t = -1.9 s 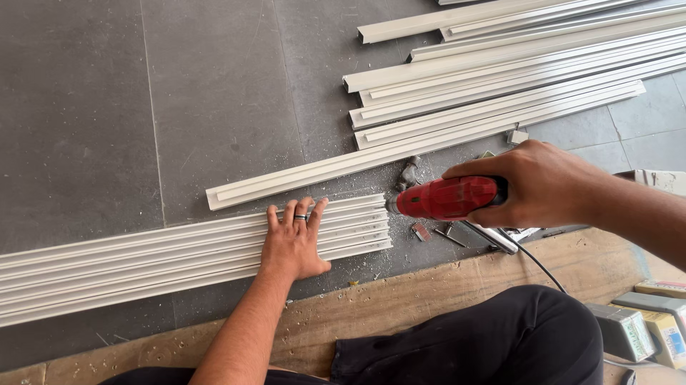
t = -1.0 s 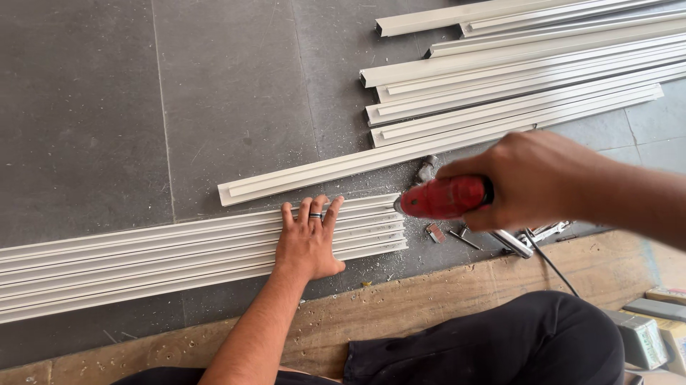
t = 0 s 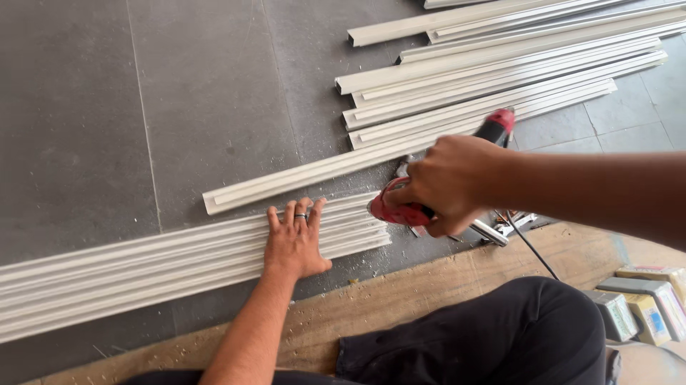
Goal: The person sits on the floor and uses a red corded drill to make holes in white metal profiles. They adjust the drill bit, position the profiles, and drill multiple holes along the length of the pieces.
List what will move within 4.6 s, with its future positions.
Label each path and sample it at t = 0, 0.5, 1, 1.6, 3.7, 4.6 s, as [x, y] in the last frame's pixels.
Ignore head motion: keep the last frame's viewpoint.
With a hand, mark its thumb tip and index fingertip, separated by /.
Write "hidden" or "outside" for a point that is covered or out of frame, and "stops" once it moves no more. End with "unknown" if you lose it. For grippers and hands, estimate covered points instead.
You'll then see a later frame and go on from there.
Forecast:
red corded drill: [413, 205] [456, 173] [445, 178] [434, 187] outside outside
bundle of white metal profiles: [193, 263] [193, 263] [193, 263] [193, 263] [193, 263] [170, 265]
left hand: [325, 271]/[319, 202] [325, 272]/[319, 203] [323, 271]/[318, 202] [323, 270]/[317, 201] [218, 303]/[224, 218] [255, 273]/[248, 165]
right hand: [434, 228]/[401, 204] [469, 196]/[450, 154] [451, 201]/[431, 160] [445, 209]/[420, 168] outside [308, 277]/[322, 232]

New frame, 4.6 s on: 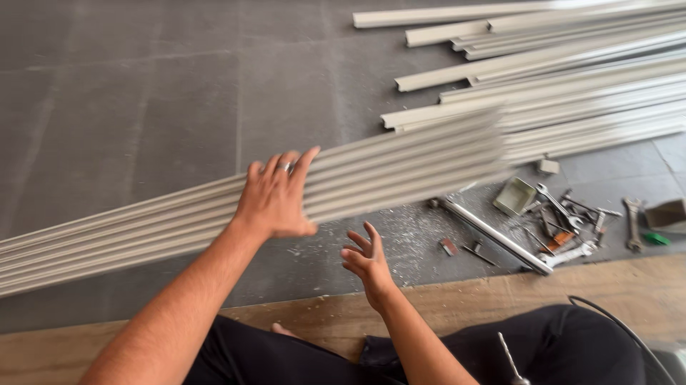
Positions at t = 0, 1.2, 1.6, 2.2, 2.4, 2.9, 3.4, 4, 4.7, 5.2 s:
bundle of white metal profiles: [252, 210] [2, 34] [112, 118] [94, 293] [99, 318] [106, 285] [126, 253] [236, 262] [208, 262] [204, 263]
left hand: [306, 232]/[309, 149] outside outside outside outside outside/[12, 293] [195, 220]/[160, 181] [338, 281]/[349, 212] [303, 286]/[311, 218] [302, 285]/[308, 219]

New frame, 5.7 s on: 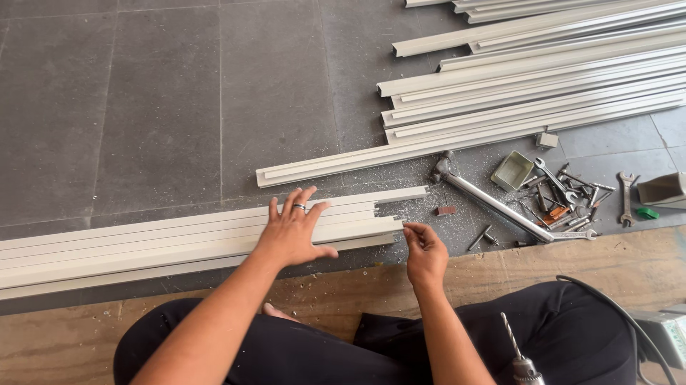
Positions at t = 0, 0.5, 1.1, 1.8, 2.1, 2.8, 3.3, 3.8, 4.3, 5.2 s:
red corded drill: [526, 373] [526, 373] [526, 373] [526, 373] [526, 373] [526, 373] outside [552, 258] [519, 244] [514, 244]
bundle of white metal profiles: [193, 249] [204, 237] [246, 229] [204, 231] [210, 229] [262, 221] stops
left hand: [332, 259]/[324, 203] [321, 207]/[310, 182] [322, 203]/[314, 191] [313, 256]/[317, 190] [310, 256]/[315, 190] [333, 260]/[339, 192] [355, 261]/[359, 193] [370, 258]/[361, 188] stops
right hand: [406, 230]/[406, 226] [416, 179]/[417, 174] [409, 186]/[422, 181] [407, 193]/[401, 184] [400, 195]/[394, 187] [347, 266]/[352, 239] outside [587, 313]/[577, 239] [531, 279]/[521, 221] [527, 275]/[512, 218]

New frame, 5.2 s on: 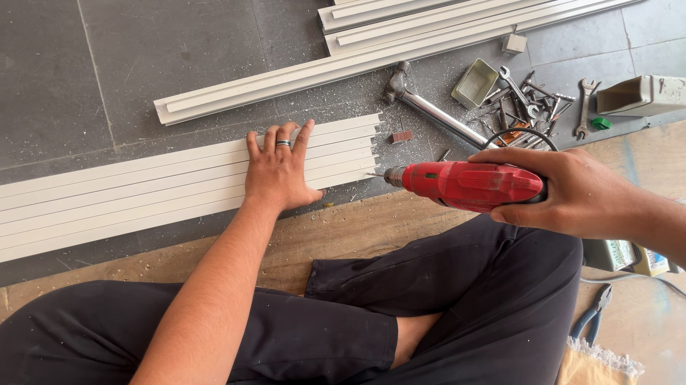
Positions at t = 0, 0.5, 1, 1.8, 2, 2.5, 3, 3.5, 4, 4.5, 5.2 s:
red corded drill: [472, 184] [425, 183] [420, 177] [417, 177] [412, 180] [442, 155] [446, 168] [458, 168] [458, 171] [454, 167] [433, 174]
left hand: [316, 199]/[306, 123] [318, 201]/[309, 124] [318, 202]/[311, 127] [319, 201]/[313, 126] [320, 201]/[309, 125] [319, 199]/[310, 127] [179, 92]/[234, 75] [271, 179]/[260, 179] [303, 200]/[267, 120] [305, 206]/[288, 131] [307, 203]/[292, 131]
right hand: [486, 221]/[473, 156] [466, 209]/[410, 155] [466, 198]/[407, 162] [452, 198]/[406, 173] [449, 206]/[397, 171] [489, 182]/[448, 132] [476, 198]/[446, 145] [484, 202]/[462, 148] [482, 205]/[459, 147] [488, 198]/[457, 145] [469, 202]/[425, 150]

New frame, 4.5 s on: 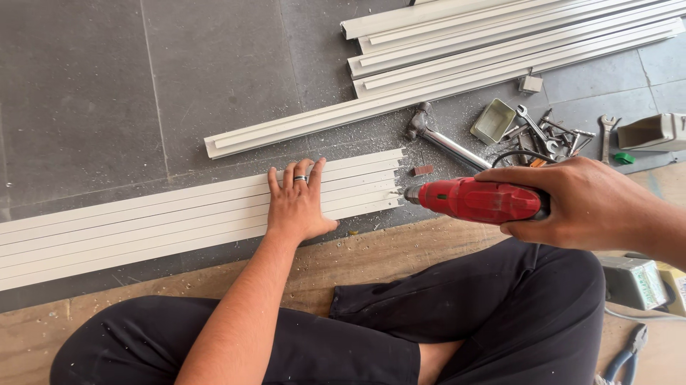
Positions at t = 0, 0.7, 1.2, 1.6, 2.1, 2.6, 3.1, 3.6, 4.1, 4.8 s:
red corded drill: [480, 200] [462, 208] [447, 190] [444, 189] [467, 173] [461, 175] [459, 188] [439, 178] [442, 174] [451, 163]
right hand: [515, 230]/[483, 177] [496, 234]/[452, 182] [483, 217]/[432, 175] [488, 215]/[432, 182] [507, 197]/[451, 153] [490, 199]/[460, 152] [490, 213]/[448, 171] [481, 207]/[426, 165] [472, 193]/[418, 166] [469, 191]/[444, 141]

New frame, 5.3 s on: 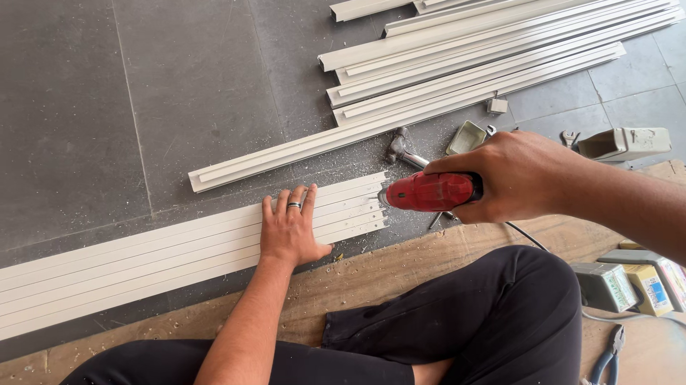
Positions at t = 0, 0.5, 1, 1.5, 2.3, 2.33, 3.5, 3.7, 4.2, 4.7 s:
red corded drill: [433, 191] [428, 206] [422, 198] [412, 194] [415, 199] [413, 200] [439, 174] [442, 176] [434, 180] [418, 178]
left hand: [326, 252]/[309, 188] [325, 253]/[312, 189] [324, 254]/[313, 189] [326, 254]/[313, 187] [328, 250]/[312, 184] [328, 250]/[312, 184] [328, 258]/[311, 189] [334, 254]/[310, 186] [283, 206]/[285, 188] [335, 257]/[309, 185]
right hand: [455, 216]/[424, 171] [457, 227]/[410, 192] [448, 221]/[406, 178] [444, 214]/[395, 180] [453, 213]/[401, 189] [453, 213]/[402, 189] [454, 197]/[431, 145] [460, 199]/[440, 151] [454, 205]/[437, 155] [436, 203]/[423, 162]

